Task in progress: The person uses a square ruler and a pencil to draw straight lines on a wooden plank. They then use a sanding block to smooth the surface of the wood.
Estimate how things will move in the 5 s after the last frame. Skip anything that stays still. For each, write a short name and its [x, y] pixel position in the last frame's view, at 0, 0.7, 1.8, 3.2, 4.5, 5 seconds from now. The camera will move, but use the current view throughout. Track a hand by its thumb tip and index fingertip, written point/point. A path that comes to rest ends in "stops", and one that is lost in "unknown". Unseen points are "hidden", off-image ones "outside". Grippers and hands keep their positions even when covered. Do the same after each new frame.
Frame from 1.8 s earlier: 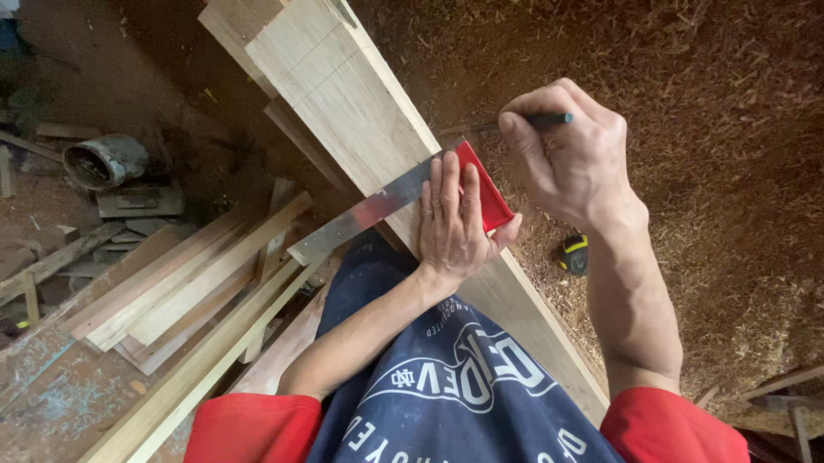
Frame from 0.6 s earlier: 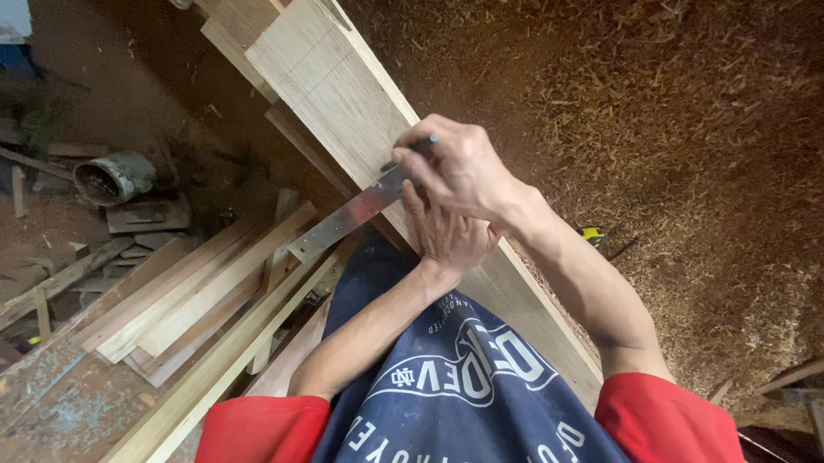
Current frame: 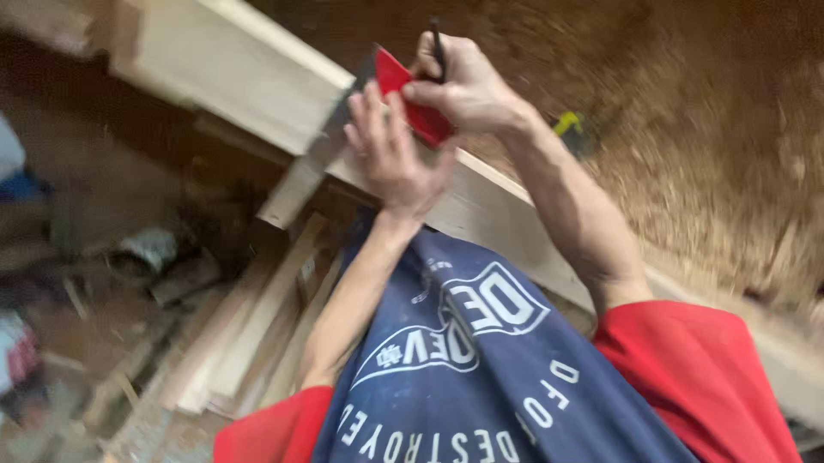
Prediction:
metal try square with red handle: [341, 118] [673, 264] [607, 268] [607, 282] [609, 284] [629, 302]
dark pencil: [438, 49] [664, 337] [639, 375] [630, 320] [633, 332] [639, 373]
left hand: [455, 141]/[392, 99] [637, 281]/[632, 271] [610, 236]/[607, 219] [614, 265]/[608, 241] [615, 267]/[608, 243] [638, 280]/[638, 257]
right hand: [404, 90]/[438, 75] [654, 323]/[649, 319] [659, 390]/[640, 369] [631, 312]/[633, 309] [633, 325]/[637, 324] [641, 363]/[641, 360]

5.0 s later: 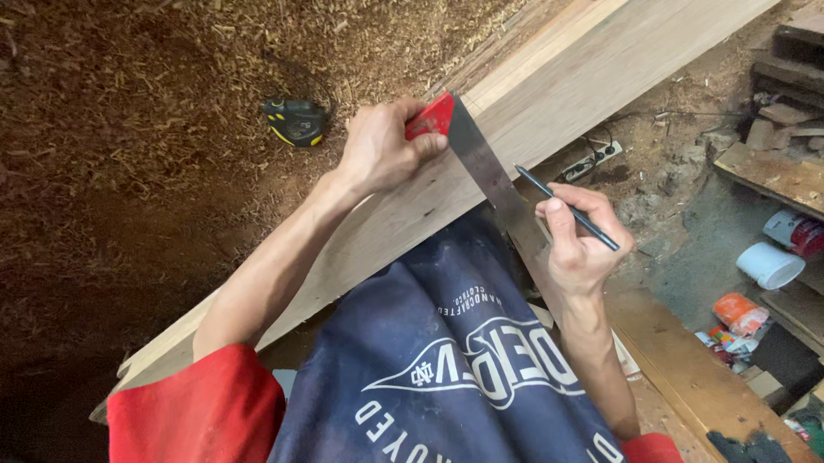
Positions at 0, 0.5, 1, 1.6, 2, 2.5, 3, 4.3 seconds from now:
metal try square with red handle: [478, 158] [480, 155] [483, 152] [486, 147] [482, 148] [541, 111] outside outside
dark pencil: [568, 208] [550, 175] [588, 178] [559, 162] [574, 205] [697, 156] outside outside
left hand: [445, 143]/[430, 114] [447, 143]/[431, 117] [449, 141]/[431, 111] [454, 137]/[434, 115] [451, 134]/[427, 122] [508, 84]/[491, 73] outside outside
right hand: [555, 199]/[559, 189] [539, 169]/[542, 158] [574, 168]/[576, 157] [547, 156]/[550, 148] [557, 191]/[562, 186] [687, 151]/[688, 141] outside outside

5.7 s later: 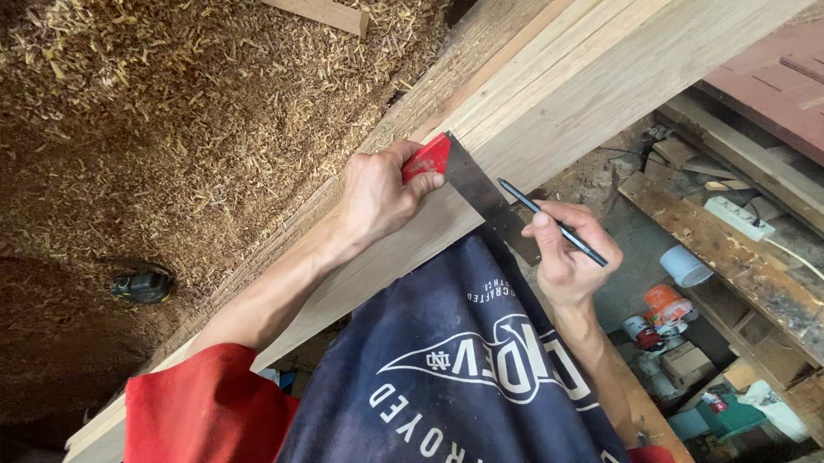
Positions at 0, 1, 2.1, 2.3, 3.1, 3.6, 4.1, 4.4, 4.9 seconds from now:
metal try square with red handle: [474, 184] [396, 208] [420, 219] [418, 220] [430, 219] [428, 217] [461, 194] [525, 142] outside
dark pencil: [552, 223] [564, 238] [481, 248] [462, 244] [505, 253] [502, 263] [582, 296] [628, 254] outside
left hand: [443, 179]/[423, 153] [356, 208]/[342, 191] [391, 219]/[376, 191] [392, 219]/[377, 192] [399, 215]/[382, 186] [398, 213]/[380, 186] [420, 180]/[407, 171] [484, 113]/[472, 109] outside
right hand: [543, 213]/[547, 205] [555, 230]/[558, 223] [471, 242]/[477, 232] [453, 242]/[459, 237] [494, 246]/[499, 239] [487, 250]/[490, 251] [575, 295]/[582, 283] [624, 258]/[630, 242] outside

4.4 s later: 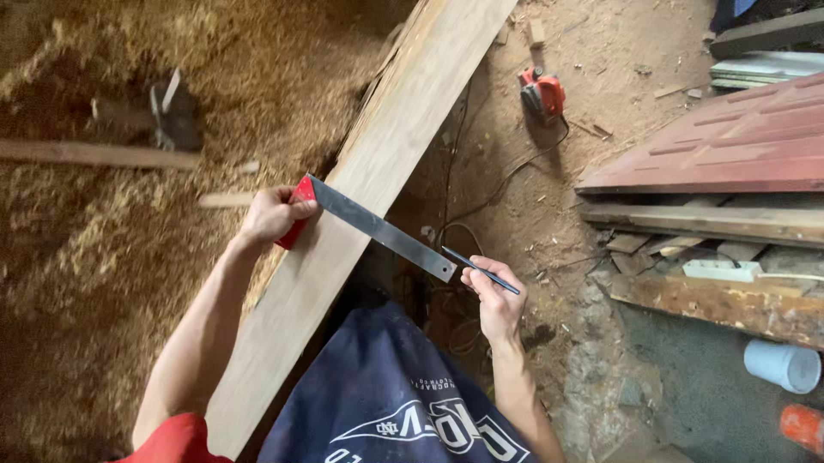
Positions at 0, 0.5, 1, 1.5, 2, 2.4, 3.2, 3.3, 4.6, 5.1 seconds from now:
metal try square with red handle: [360, 219] [427, 105] [476, 21] outside outside outside outside outside outside outside
dark pencil: [480, 270] [517, 100] outside outside outside outside outside outside outside outside
left hand: [314, 205]/[309, 207] [391, 94]/[385, 94] [448, 14]/[436, 21] outside outside outside outside outside outside outside
right hand: [476, 274]/[477, 261] [513, 100]/[513, 96] outside outside outside outside outside outside outside outside

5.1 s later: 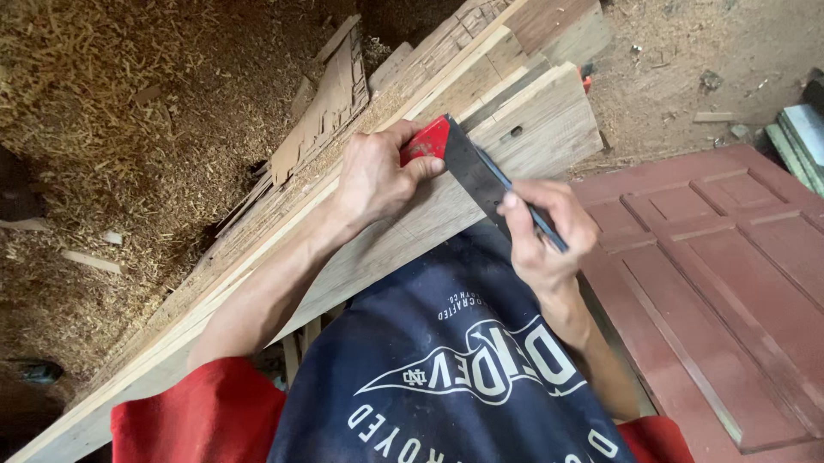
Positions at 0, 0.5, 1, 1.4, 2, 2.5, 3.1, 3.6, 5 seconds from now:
metal try square with red handle: [474, 172] [495, 169] [496, 162] [491, 166] [478, 147] [408, 55] [182, 246] [174, 354] [116, 408]
dark pencil: [524, 202] [582, 212] [567, 195] [585, 242] [569, 216] [614, 262] [381, 274] [260, 302] [150, 317]
left hand: [445, 166]/[425, 130] [462, 152]/[442, 123] [466, 149]/[445, 121] [463, 148]/[442, 121] [460, 148]/[441, 118] [337, 116]/[328, 113] [149, 356]/[168, 340] [204, 427]/[206, 420] [75, 422]/[105, 441]
right hand: [512, 197]/[520, 190] [575, 200]/[581, 195] [567, 182]/[572, 175] [584, 222]/[589, 218] [579, 207]/[582, 205] [657, 287]/[614, 271] [346, 338]/[335, 325] [233, 374]/[229, 367] [142, 395]/[136, 346]

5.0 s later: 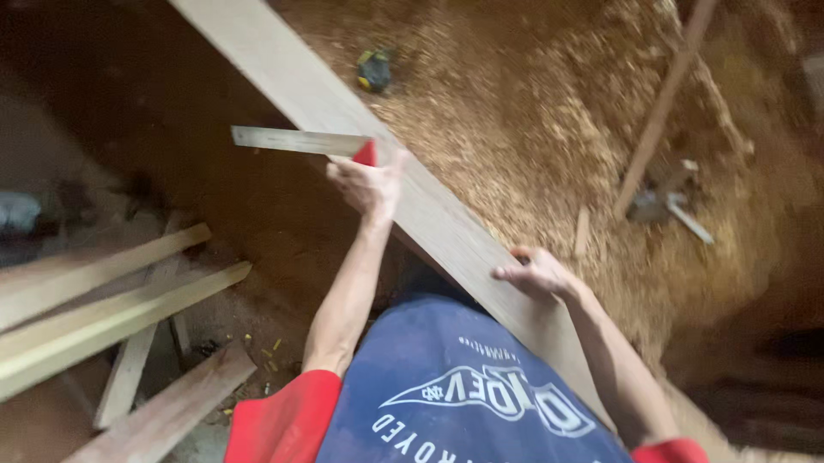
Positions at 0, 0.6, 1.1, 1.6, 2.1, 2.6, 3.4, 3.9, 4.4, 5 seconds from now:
metal try square with red handle: [319, 143] [577, 205] [541, 179] stops
dark pencil: [521, 258] [548, 197] [563, 213] stops
long pale wooden plank: [431, 219] [431, 219] [431, 219] [431, 219] [555, 306] [551, 344] [555, 344] [546, 334] stops
wooden block tool with crossbar (marking gauge): [657, 206] [657, 206] [663, 198] [689, 219] [663, 381] [593, 445] [599, 420] [587, 410] [602, 428] [588, 410]
left hand: [399, 152]/[327, 157] [549, 263]/[565, 230] [534, 278]/[514, 266] [524, 340]/[568, 299] [503, 292]/[574, 267] [494, 310]/[524, 302] [524, 328]/[567, 326] [517, 323]/[562, 323] [517, 323]/[563, 326] [529, 332]/[576, 336]
right hand: [497, 276]/[512, 253] [586, 206]/[571, 195] [639, 191]/[674, 212] [682, 212]/[694, 225] [629, 389]/[667, 394] [582, 416]/[602, 459] [619, 404]/[606, 421] [608, 391]/[589, 431] [628, 415]/[606, 446] [608, 393]/[592, 417]

